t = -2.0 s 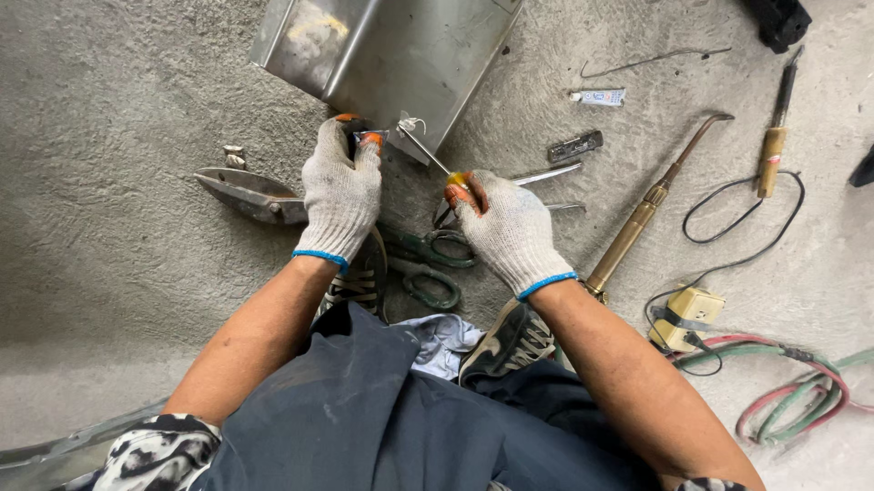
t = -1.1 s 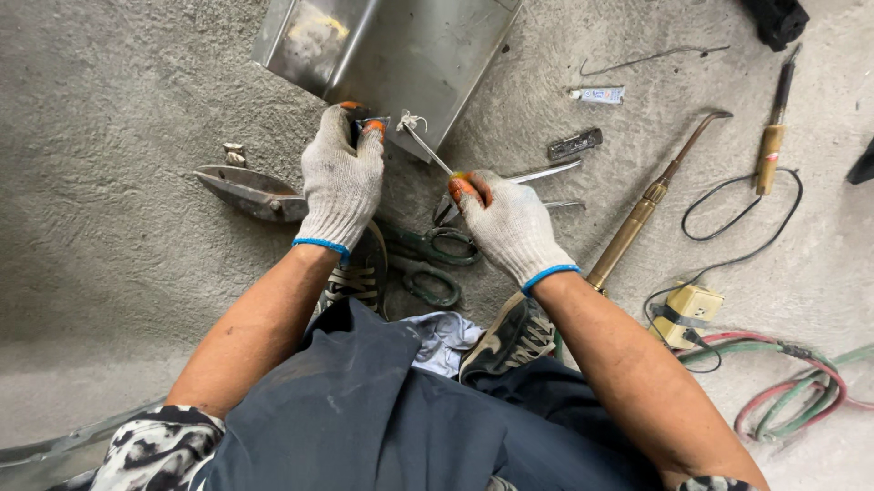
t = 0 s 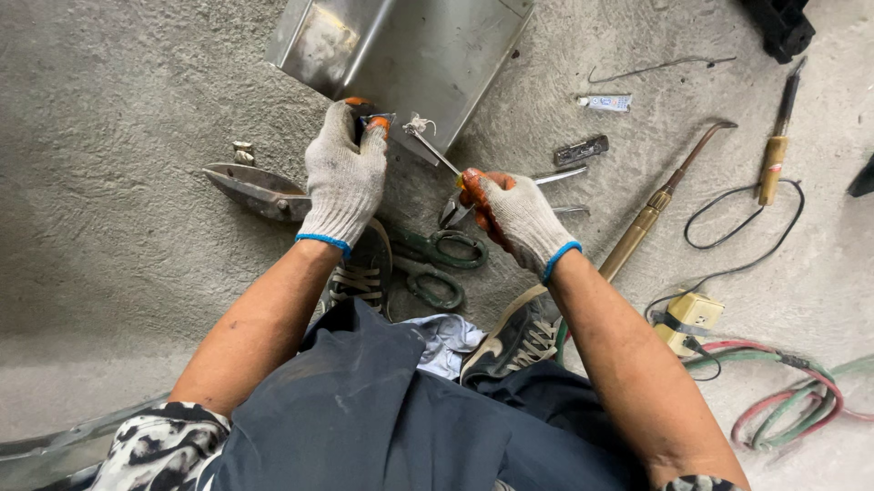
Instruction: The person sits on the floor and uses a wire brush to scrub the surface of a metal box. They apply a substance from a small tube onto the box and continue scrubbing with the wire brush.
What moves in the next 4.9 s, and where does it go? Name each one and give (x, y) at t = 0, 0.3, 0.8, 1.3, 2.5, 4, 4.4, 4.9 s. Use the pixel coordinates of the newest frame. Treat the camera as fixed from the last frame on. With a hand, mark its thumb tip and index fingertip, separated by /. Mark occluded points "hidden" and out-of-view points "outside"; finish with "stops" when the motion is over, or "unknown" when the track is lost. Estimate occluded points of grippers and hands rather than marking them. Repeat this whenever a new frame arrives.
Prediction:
yellow-handled screwdriver: (456, 172) (467, 166) (474, 169) (472, 164) (466, 178) (460, 178) (463, 179) (467, 185)
crumpled blue glue tube: (371, 119) (374, 116) (381, 127) (383, 129) (404, 130) (421, 122) (392, 104) (291, 128)
left hand: (382, 123)/(372, 113) (382, 121)/(369, 111) (385, 132)/(378, 130) (395, 127)/(384, 129) (408, 135)/(406, 145) (417, 129)/(407, 125) (385, 118)/(384, 101) (290, 139)/(269, 132)
right hand: (468, 173)/(466, 206) (471, 179)/(485, 184) (475, 195)/(494, 183) (481, 205)/(489, 178) (475, 196)/(468, 198) (461, 198)/(460, 197) (465, 200)/(472, 191) (467, 208)/(481, 198)

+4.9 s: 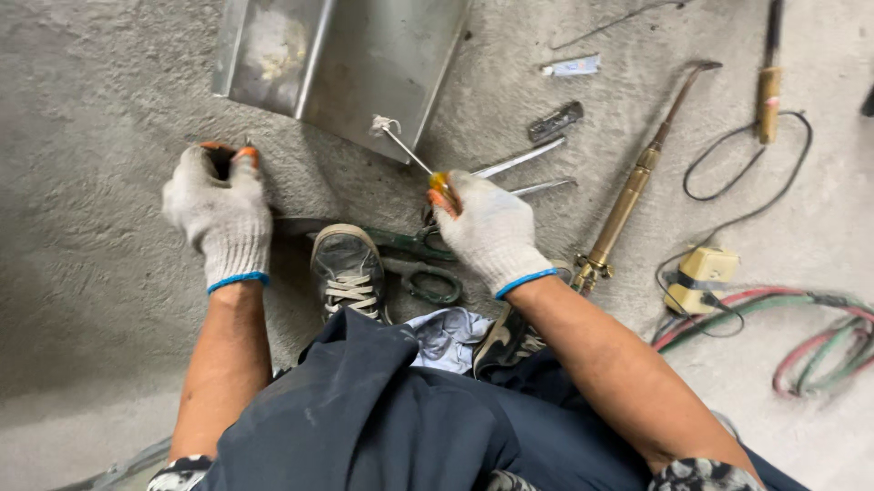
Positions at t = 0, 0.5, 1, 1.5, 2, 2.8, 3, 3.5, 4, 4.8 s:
yellow-handled screwdriver: (429, 172) (473, 178) (399, 168) stops
crumpled blue glue tube: (246, 146) (253, 165) stops
blue and white glue tube: (574, 67) (574, 67) (587, 48) (445, 203) (422, 192) (414, 171) (417, 147) (416, 115) stops
small white tube cap: (546, 71) (546, 71) (573, 38) hidden hidden hidden hidden hidden hidden hidden
left hand: (249, 156)/(227, 154) (506, 88)/(496, 69) (455, 234)/(447, 201) (408, 210)/(411, 177) (396, 181)/(402, 188) (372, 157)/(382, 184) (333, 126)/(359, 161) (347, 154)/(366, 179) (326, 152)/(348, 172) (321, 149)/(341, 175)
right hand: (432, 195)/(446, 182) (459, 191)/(490, 154) (578, 65)/(601, 35) (440, 191)/(438, 217) (417, 194)/(424, 211) (410, 186)/(429, 177) (401, 159)/(412, 148) (410, 128)/(415, 142) (406, 122)/(414, 135) (413, 125)/(420, 136)

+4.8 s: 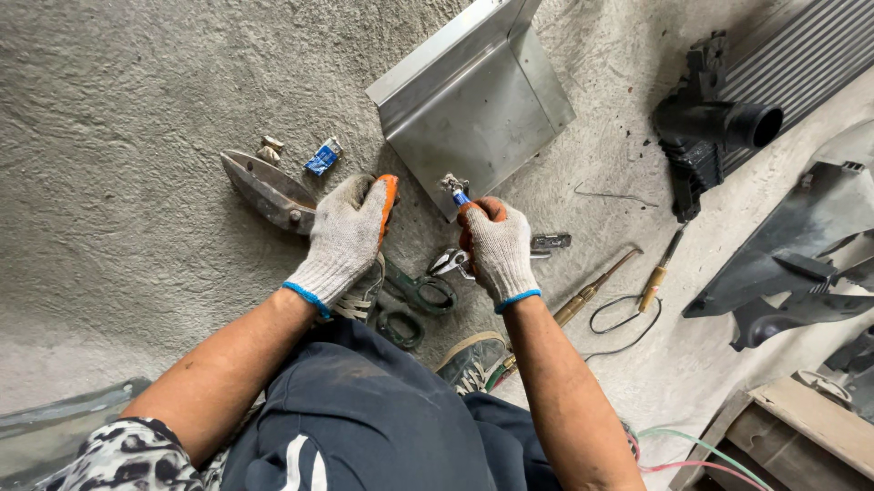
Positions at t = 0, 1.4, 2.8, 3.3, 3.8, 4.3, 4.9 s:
small white tube cap: hidden hidden (371, 169) (378, 173) (384, 173) stops
left hand: (391, 182)/(384, 208) (376, 170)/(372, 193) (376, 173)/(369, 161) (383, 176)/(378, 161) (388, 180)/(384, 167) stops
right hand: (463, 208)/(460, 217) (467, 200)/(464, 207) (458, 198)/(467, 200) (461, 197)/(464, 197) (463, 194)/(464, 197) (460, 197)/(465, 197) (455, 212)/(470, 194)

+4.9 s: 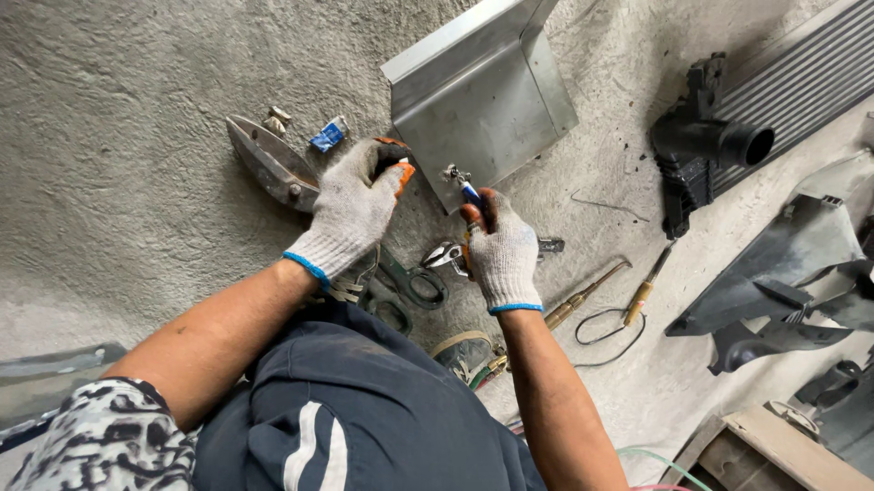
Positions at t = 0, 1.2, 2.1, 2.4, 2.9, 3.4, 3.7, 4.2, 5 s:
left hand: (405, 168)/(402, 155) (404, 164)/(398, 151) (401, 164)/(395, 153) (404, 163)/(396, 153) (403, 165)/(395, 155) (400, 166)/(395, 156) (401, 168)/(396, 153) (416, 165)/(415, 154) (462, 209)/(461, 215)
right hand: (465, 207)/(481, 190) (481, 206)/(476, 206) (482, 195)/(478, 200) (484, 194)/(478, 196) (481, 190)/(477, 195) (471, 184)/(472, 190) (464, 203)/(479, 194) (461, 212)/(454, 215) (467, 220)/(450, 222)

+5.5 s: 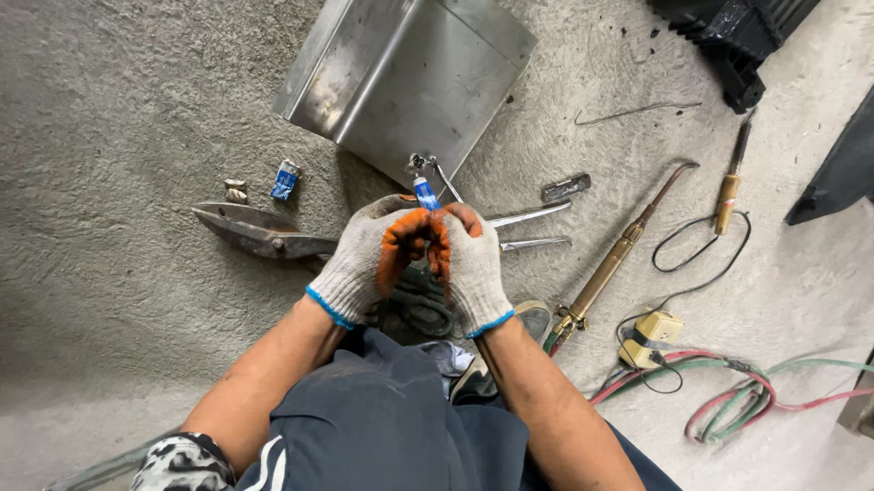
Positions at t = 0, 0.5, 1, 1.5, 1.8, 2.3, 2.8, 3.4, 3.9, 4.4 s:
left hand: (420, 209)/(426, 208) (420, 213)/(424, 215) (423, 196)/(419, 206) (414, 193)/(434, 210) (413, 187)/(423, 206) (411, 186)/(415, 203) (409, 185)/(414, 199) (374, 206)/(388, 212) (358, 233)/(336, 213) (354, 216)/(339, 214)
right hand: (442, 215)/(434, 220) (436, 219)/(428, 232) (439, 206)/(429, 210) (435, 197)/(430, 211) (422, 198)/(418, 211) (420, 195)/(417, 213) (417, 197)/(414, 212) (423, 192)/(421, 213) (419, 189)/(423, 213) (420, 192)/(429, 219)

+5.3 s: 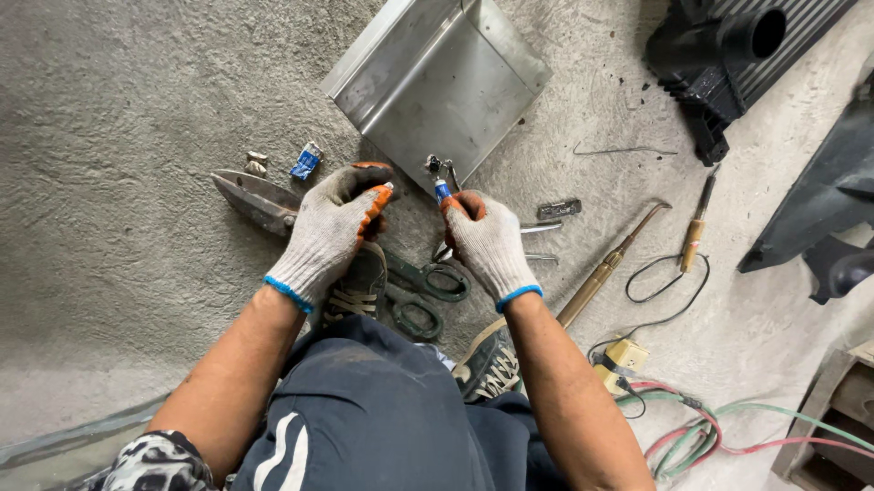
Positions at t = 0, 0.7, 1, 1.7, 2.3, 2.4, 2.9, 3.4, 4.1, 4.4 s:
blue and white glue tube: (444, 194) (438, 210) (446, 203) (428, 225) (423, 221) (422, 220) (424, 220) (414, 216) (357, 349) (344, 305)
small white tube cap: (388, 185) (400, 189) hidden hidden (388, 205) (389, 206) (391, 199) (397, 202) hidden hidden
left hand: (381, 191)/(385, 176) (391, 190)/(399, 171) (393, 195)/(401, 191) (404, 239)/(409, 225) (379, 199)/(396, 192) (379, 200)/(396, 194) (379, 191)/(395, 185) (386, 189)/(392, 195) (340, 249)/(336, 237) (316, 285)/(308, 270)
right hand: (445, 203)/(445, 213) (446, 224)/(442, 217) (455, 215)/(446, 212) (439, 233)/(428, 229) (433, 233)/(430, 227) (432, 232)/(430, 225) (434, 232)/(432, 224) (421, 225)/(426, 218) (373, 346)/(376, 343) (361, 296)/(362, 302)

